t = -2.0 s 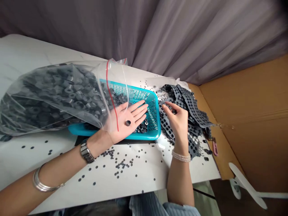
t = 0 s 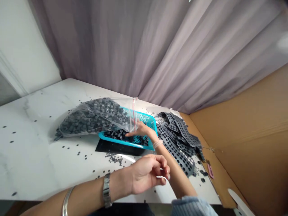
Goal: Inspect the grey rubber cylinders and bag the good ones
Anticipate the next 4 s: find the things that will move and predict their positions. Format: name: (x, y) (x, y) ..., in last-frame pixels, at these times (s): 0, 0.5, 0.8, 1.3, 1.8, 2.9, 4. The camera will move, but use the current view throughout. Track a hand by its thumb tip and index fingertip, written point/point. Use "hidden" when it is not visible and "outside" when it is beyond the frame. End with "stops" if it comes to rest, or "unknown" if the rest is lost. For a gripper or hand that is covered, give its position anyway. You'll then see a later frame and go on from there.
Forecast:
handful of grey rubber cylinders: hidden hidden (146, 122) (146, 126) (145, 128) stops
left hand: (163, 171)/(164, 166) (158, 161)/(159, 156) (147, 136)/(147, 131) (141, 123)/(144, 122) stops

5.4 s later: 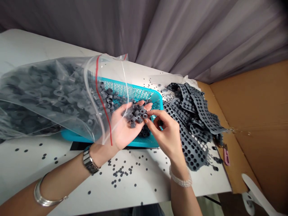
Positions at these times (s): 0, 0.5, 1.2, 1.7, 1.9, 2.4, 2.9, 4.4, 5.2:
small bunch of grey rubber cylinders: hidden hidden hidden (165, 111) (171, 113) hidden hidden (161, 122) (162, 126)
left hand: (134, 104)/(141, 99) (134, 103)/(140, 100) (136, 104)/(141, 102) (136, 105)/(145, 102) (136, 105)/(143, 102) (135, 105)/(143, 101) (135, 104)/(141, 103) (136, 104)/(144, 103) (140, 106)/(149, 103)
right hand: (148, 119)/(146, 115) (153, 116)/(151, 113) (155, 116)/(156, 113) (166, 112)/(166, 113) (173, 112)/(173, 114) (150, 119)/(151, 119) (141, 126)/(141, 120) (160, 120)/(156, 122) (149, 121)/(147, 117)

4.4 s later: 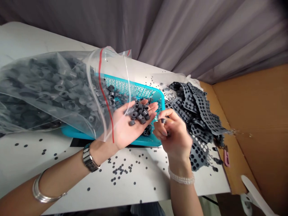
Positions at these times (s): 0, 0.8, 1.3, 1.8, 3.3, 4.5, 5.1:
handful of grey rubber cylinders: (140, 113) (140, 115) (140, 114) (141, 117) (143, 119) (141, 119) (139, 119)
small bunch of grey rubber cylinders: (163, 121) (164, 125) (164, 126) (172, 119) (173, 122) (171, 119) (172, 111)
left hand: (138, 102)/(146, 101) (142, 104)/(151, 101) (141, 103)/(150, 101) (144, 106)/(153, 102) (148, 110)/(156, 105) (145, 110)/(153, 106) (143, 111)/(152, 107)
right hand: (163, 118)/(159, 120) (151, 120)/(149, 115) (149, 120)/(148, 116) (179, 112)/(174, 116) (180, 108)/(174, 116) (177, 111)/(172, 102) (182, 107)/(176, 95)

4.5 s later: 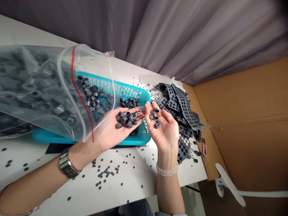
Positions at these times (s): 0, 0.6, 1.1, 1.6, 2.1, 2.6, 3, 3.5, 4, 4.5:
small bunch of grey rubber cylinders: (155, 118) (156, 110) hidden hidden hidden hidden hidden hidden hidden hidden
small bunch of grey rubber cylinders: hidden hidden hidden hidden hidden hidden (141, 109) (144, 110) (148, 112) (150, 113)
right hand: (161, 110)/(155, 102) (165, 106)/(160, 96) (156, 60)/(130, 52) (126, 117)/(122, 109) (124, 122)/(125, 115) (137, 113)/(139, 108) (145, 108)/(143, 104) (141, 111)/(138, 107) (134, 117)/(135, 114) (153, 112)/(152, 108)

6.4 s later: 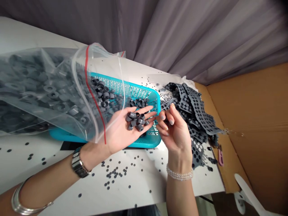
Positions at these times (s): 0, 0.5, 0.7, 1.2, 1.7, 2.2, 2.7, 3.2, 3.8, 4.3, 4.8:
small bunch of grey rubber cylinders: (166, 121) (159, 123) (161, 121) (166, 116) (161, 123) (162, 123) (164, 124) (173, 122) (173, 123) (168, 122) (161, 126)
right hand: (169, 104)/(170, 121) (146, 116)/(144, 116) (154, 111)/(152, 119) (169, 109)/(165, 115) (146, 115)/(143, 115) (152, 113)/(149, 115) (165, 118)/(160, 111) (174, 110)/(179, 116) (173, 106)/(178, 122) (169, 106)/(165, 110) (145, 121)/(142, 117)

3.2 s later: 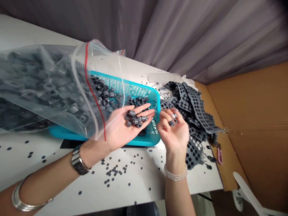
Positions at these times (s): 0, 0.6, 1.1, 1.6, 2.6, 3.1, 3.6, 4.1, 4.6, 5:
small bunch of grey rubber cylinders: (173, 121) (172, 121) (168, 120) (161, 124) (161, 124) (159, 125) (156, 127) (165, 122) (163, 122) (166, 126)
right hand: (174, 108)/(178, 114) (173, 104)/(177, 121) (169, 105)/(165, 109) (145, 119)/(142, 115) (145, 116)/(144, 113) (142, 120)/(143, 117) (140, 121)/(137, 116) (164, 106)/(165, 118) (163, 110)/(162, 116) (164, 117)/(162, 112)

